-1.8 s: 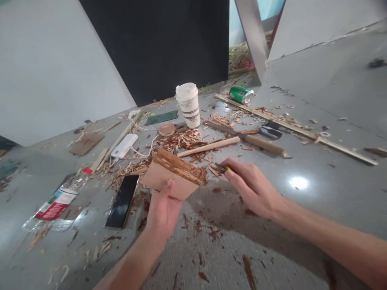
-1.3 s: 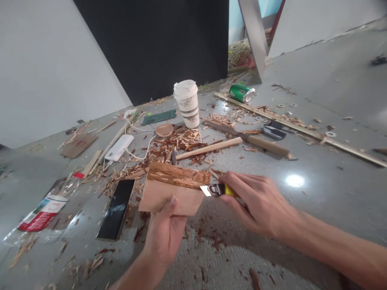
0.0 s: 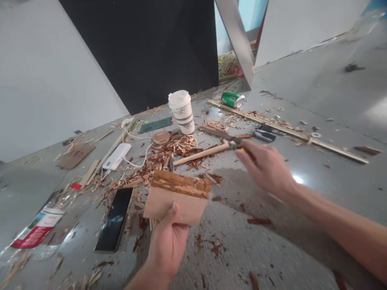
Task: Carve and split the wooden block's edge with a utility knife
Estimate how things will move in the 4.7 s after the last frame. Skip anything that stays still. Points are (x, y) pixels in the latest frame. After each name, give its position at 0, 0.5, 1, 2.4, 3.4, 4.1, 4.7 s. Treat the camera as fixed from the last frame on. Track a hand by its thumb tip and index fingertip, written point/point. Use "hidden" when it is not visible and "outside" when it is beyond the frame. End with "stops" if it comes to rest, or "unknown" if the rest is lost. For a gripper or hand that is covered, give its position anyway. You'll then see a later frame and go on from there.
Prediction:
wooden block with bark edge: (178, 198) (174, 192) (180, 198) (172, 190) (183, 200) (181, 196) (180, 194)
yellow and black utility knife: (242, 148) (221, 186) (245, 141) (216, 182) (231, 175) stops
left hand: (176, 200)/(162, 184) (174, 192)/(165, 180) (177, 199)/(165, 183) (173, 189)/(165, 178) (187, 201)/(187, 188) (185, 198)/(185, 187) (187, 197)/(187, 192)
right hand: (236, 150)/(243, 160) (216, 189)/(221, 190) (239, 141)/(244, 153) (212, 186)/(220, 185) (218, 180)/(227, 178) (222, 181)/(228, 177) (223, 181)/(228, 178)

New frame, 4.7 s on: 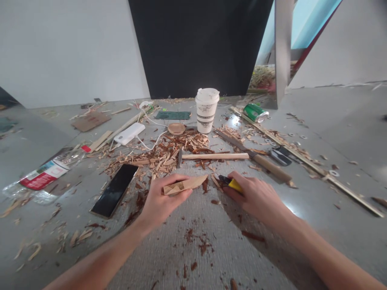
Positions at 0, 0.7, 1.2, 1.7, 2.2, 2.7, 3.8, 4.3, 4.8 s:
wooden block with bark edge: (186, 184) (179, 192) (185, 196) (193, 201) (195, 193) (181, 192) (173, 186) stops
left hand: (192, 190)/(193, 185) (166, 165)/(176, 171) unknown

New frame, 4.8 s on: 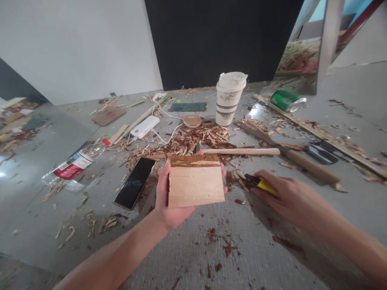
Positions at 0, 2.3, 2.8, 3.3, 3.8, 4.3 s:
wooden block with bark edge: (196, 182) (179, 167) (170, 165) (128, 172) (174, 172) (198, 192)
left hand: (169, 158)/(204, 152) (153, 150)/(184, 140) (138, 145)/(175, 135) (70, 146)/(136, 127) (145, 150)/(182, 146) (179, 183)/(202, 152)

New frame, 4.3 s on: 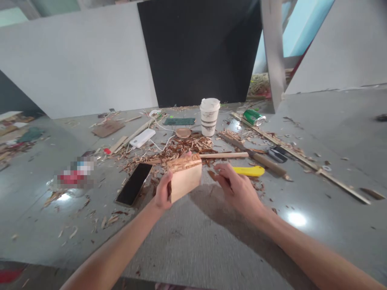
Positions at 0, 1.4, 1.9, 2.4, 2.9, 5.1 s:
wooden block with bark edge: (185, 177) (198, 200) (199, 197) (204, 194) (197, 201) (195, 208)
left hand: (172, 168)/(188, 152) (196, 209)/(212, 176) (196, 195)/(205, 178) (197, 185)/(195, 175) (197, 189)/(201, 177) (180, 192)/(197, 186)
right hand: (217, 175)/(212, 171) (216, 192)/(210, 187) (210, 196)/(217, 197) (211, 202)/(234, 208) (209, 194)/(218, 199) unknown

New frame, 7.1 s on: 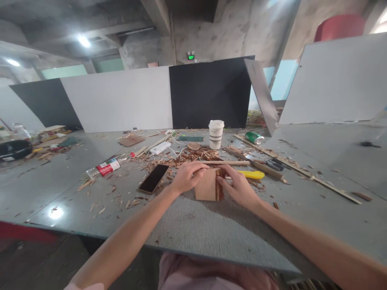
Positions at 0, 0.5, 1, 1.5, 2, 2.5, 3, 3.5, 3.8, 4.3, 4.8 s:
wooden block with bark edge: (209, 184) (208, 186) (208, 188) (208, 186) (210, 183) (209, 180) (207, 183) (206, 180) (206, 179) (207, 179) (194, 167)
left hand: (205, 170)/(210, 171) (207, 171)/(211, 171) (208, 173)/(211, 171) (204, 168)/(210, 171) (205, 171)/(210, 176) (202, 163)/(206, 167) (205, 167)/(205, 165) (203, 165)/(204, 166) (203, 164)/(204, 166) (203, 163)/(204, 167) (187, 151)/(187, 151)
right hand: (219, 176)/(217, 172) (218, 177)/(217, 174) (218, 177)/(220, 177) (221, 176)/(224, 180) (223, 175)/(222, 174) (222, 174)/(225, 182) (221, 178)/(219, 181) (222, 181)/(223, 186) (225, 180)/(223, 183) (292, 164)/(289, 162) (238, 165)/(235, 162)

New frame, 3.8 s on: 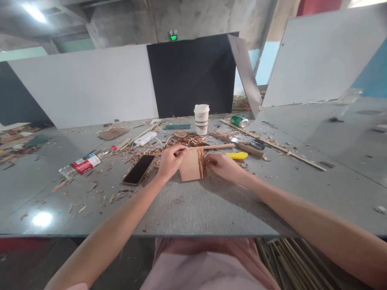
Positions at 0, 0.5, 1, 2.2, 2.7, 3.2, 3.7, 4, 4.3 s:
wooden block with bark edge: (192, 164) (192, 164) (178, 153) (160, 142) (170, 148) (177, 157) (181, 160) (189, 166) (192, 165)
left hand: (187, 150)/(189, 152) (187, 149)/(189, 152) (170, 137)/(170, 138) (146, 130)/(143, 140) (157, 133)/(154, 138) (173, 139)/(169, 140) (176, 143)/(174, 145) (186, 148)/(184, 149) (189, 150)/(187, 147)
right hand: (211, 163)/(209, 166) (271, 142)/(269, 140) (223, 148)/(220, 145) (184, 159)/(185, 161) (254, 151)/(246, 151) (302, 132)/(305, 135) (217, 140)/(221, 140) (197, 163)/(200, 169) (201, 158)/(202, 167)

